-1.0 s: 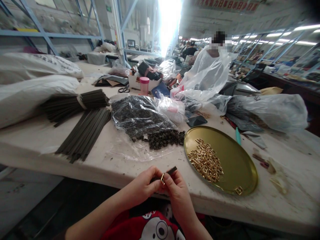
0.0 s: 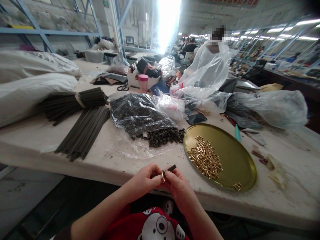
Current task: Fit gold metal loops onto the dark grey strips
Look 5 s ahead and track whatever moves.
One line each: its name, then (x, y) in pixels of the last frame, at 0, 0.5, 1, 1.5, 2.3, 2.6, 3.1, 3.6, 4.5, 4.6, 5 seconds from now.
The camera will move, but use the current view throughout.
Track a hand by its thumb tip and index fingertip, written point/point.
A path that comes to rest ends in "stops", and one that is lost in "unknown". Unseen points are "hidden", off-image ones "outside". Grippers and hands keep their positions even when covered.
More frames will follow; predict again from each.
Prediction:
dark grey strip: (165, 173) (164, 171) (163, 174) (163, 180) (161, 178) (161, 176) (162, 175) (163, 174) (164, 179) (164, 177) (166, 175)
left hand: (167, 177)/(161, 179) (165, 175)/(161, 176) (163, 175)/(160, 180) (165, 181)/(162, 185) (165, 181)/(166, 183) (167, 177)/(168, 178) (166, 177)/(166, 180) (162, 179)/(166, 179) (166, 182)/(174, 177) (166, 180)/(173, 176) (168, 174)/(169, 180)
right hand: (165, 171)/(164, 173) (165, 171)/(163, 170) (174, 174)/(167, 176) (168, 184)/(166, 185) (165, 178)/(170, 177) (168, 178)/(166, 177) (169, 174)/(172, 175) (171, 177)/(168, 173) (169, 175)/(169, 167) (170, 174)/(169, 166) (169, 167)/(167, 163)

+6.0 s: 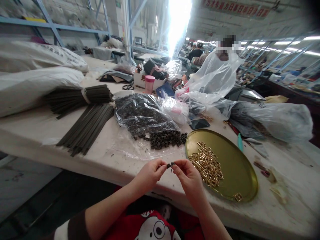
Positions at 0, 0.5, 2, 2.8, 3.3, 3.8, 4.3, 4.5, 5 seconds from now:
dark grey strip: (167, 166) (166, 169) (165, 179) (162, 181) (166, 183) (165, 190) (164, 194) (162, 190) (164, 194)
gold metal buckle loop: hidden hidden hidden (167, 177) (169, 182) (172, 192) hidden hidden hidden
small dark keeper ring: (172, 164) (169, 168) (167, 179) (165, 180) hidden hidden hidden (165, 190) (165, 195)
left hand: (167, 166)/(166, 172) (166, 170)/(165, 176) (164, 182)/(169, 171) (168, 183)/(167, 179) (170, 186)/(168, 189) (167, 194)/(167, 198) (162, 193)/(164, 194) (160, 189)/(161, 191) (164, 195)/(163, 198)
right hand: (173, 166)/(174, 166) (172, 170)/(171, 173) (169, 174)/(161, 171) (171, 176)/(168, 167) (167, 185)/(169, 173) (167, 191)/(169, 191) (169, 186)/(169, 192) (171, 182)/(170, 188) (167, 190)/(167, 195)

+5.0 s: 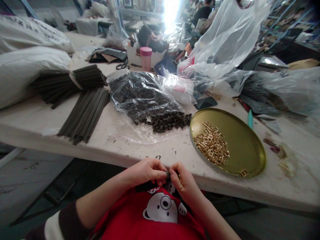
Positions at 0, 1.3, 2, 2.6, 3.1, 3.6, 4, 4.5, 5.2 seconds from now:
dark grey strip: (167, 175) (170, 178) (168, 169) (167, 175) (159, 143) (153, 138) stops
small dark keeper ring: (169, 175) (171, 177) (170, 169) (174, 158) (177, 150) (179, 146) stops
dark grey strip: hidden hidden hidden hidden hidden (95, 110) (100, 115) (161, 171) (150, 184)
left hand: (167, 177)/(167, 179) (168, 183)/(168, 191) (166, 171)/(161, 180) (160, 177)/(161, 181) (140, 131)/(138, 131) (99, 117)/(96, 115) (103, 117)/(104, 113) (164, 173)/(168, 175) (174, 169)/(170, 168)
right hand: (170, 172)/(170, 176) (173, 175)/(168, 172) (174, 162)/(167, 163) (166, 177)/(162, 171) (175, 154)/(176, 146) (175, 154)/(178, 143) (180, 152)/(183, 142) (178, 153)/(170, 158) (173, 154)/(175, 155)

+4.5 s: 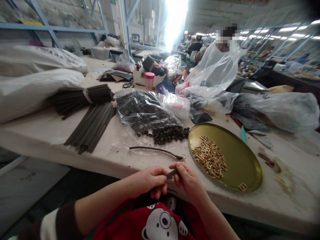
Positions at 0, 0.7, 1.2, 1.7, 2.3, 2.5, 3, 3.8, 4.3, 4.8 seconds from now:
dark grey strip: (162, 180) (152, 193) (151, 197) (159, 185) (156, 160) (156, 162) (157, 168) (162, 168) (164, 171) (170, 170)
small dark keeper ring: hidden hidden hidden hidden hidden hidden (178, 141) (176, 161) (172, 170) (172, 169)
left hand: (165, 181)/(169, 184) (175, 178)/(171, 177) (174, 180)/(170, 185) (168, 179)/(170, 181) (163, 156)/(164, 157) (162, 157)/(164, 158) (163, 163)/(164, 165) (167, 166)/(167, 173) (168, 172)/(167, 179) (172, 169)/(172, 161)
right hand: (179, 162)/(171, 168) (173, 164)/(176, 166) (174, 178)/(169, 176) (174, 178)/(172, 181) (183, 140)/(181, 139) (182, 139)/(180, 140) (181, 145)/(177, 144) (178, 162)/(179, 165) (173, 170)/(175, 167) (173, 172)/(173, 169)

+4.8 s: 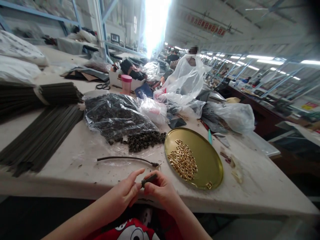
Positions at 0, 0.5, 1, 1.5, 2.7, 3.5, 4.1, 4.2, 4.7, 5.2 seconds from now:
dark grey strip: (142, 184) (144, 183) (145, 179) (147, 205) (143, 176) (133, 182) stops
small dark keeper ring: (144, 182) (149, 178) (149, 175) (150, 205) (145, 173) (135, 180) stops
gold metal buckle loop: hidden hidden hidden hidden (158, 170) (147, 186) (146, 184) (146, 184) (144, 182) (143, 186)
left hand: (144, 182)/(146, 172) (145, 184)/(140, 196) (146, 180)/(142, 191) (149, 206)/(148, 222) (154, 176)/(152, 180) (147, 181)/(145, 187) (144, 180)/(144, 186) (145, 181)/(145, 186) (145, 179)/(148, 183) (143, 180)/(140, 190)
right hand: (144, 186)/(145, 182) (149, 179)/(151, 177) (152, 177)/(150, 175) (148, 204)/(149, 206) (161, 167)/(158, 165) (150, 184)/(148, 178) (148, 185)/(148, 181) (146, 186)/(146, 182) (143, 186)/(143, 181) (144, 188)/(144, 183)

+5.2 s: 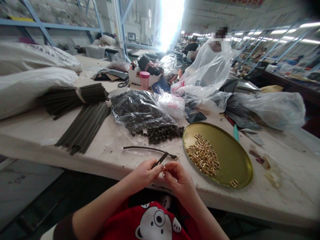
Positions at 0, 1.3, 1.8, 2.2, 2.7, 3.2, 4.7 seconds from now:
dark grey strip: (155, 165) (159, 172) (160, 174) (160, 174) (161, 171) (161, 171) (164, 185)
gold metal buckle loop: (164, 171) (166, 173) (164, 175) (164, 175) (163, 172) (163, 172) (165, 181)
left hand: (164, 165)/(162, 174) (166, 174)/(166, 178) (165, 176)/(163, 182) (167, 174)/(162, 178) (165, 172)/(162, 174) (166, 173)/(162, 175) (166, 181)/(162, 181)
right hand: (165, 172)/(165, 169) (168, 168)/(167, 169) (168, 170)/(165, 171) (166, 171)/(164, 170) (165, 170)/(165, 169) (164, 170)/(163, 168) (166, 185)/(169, 185)

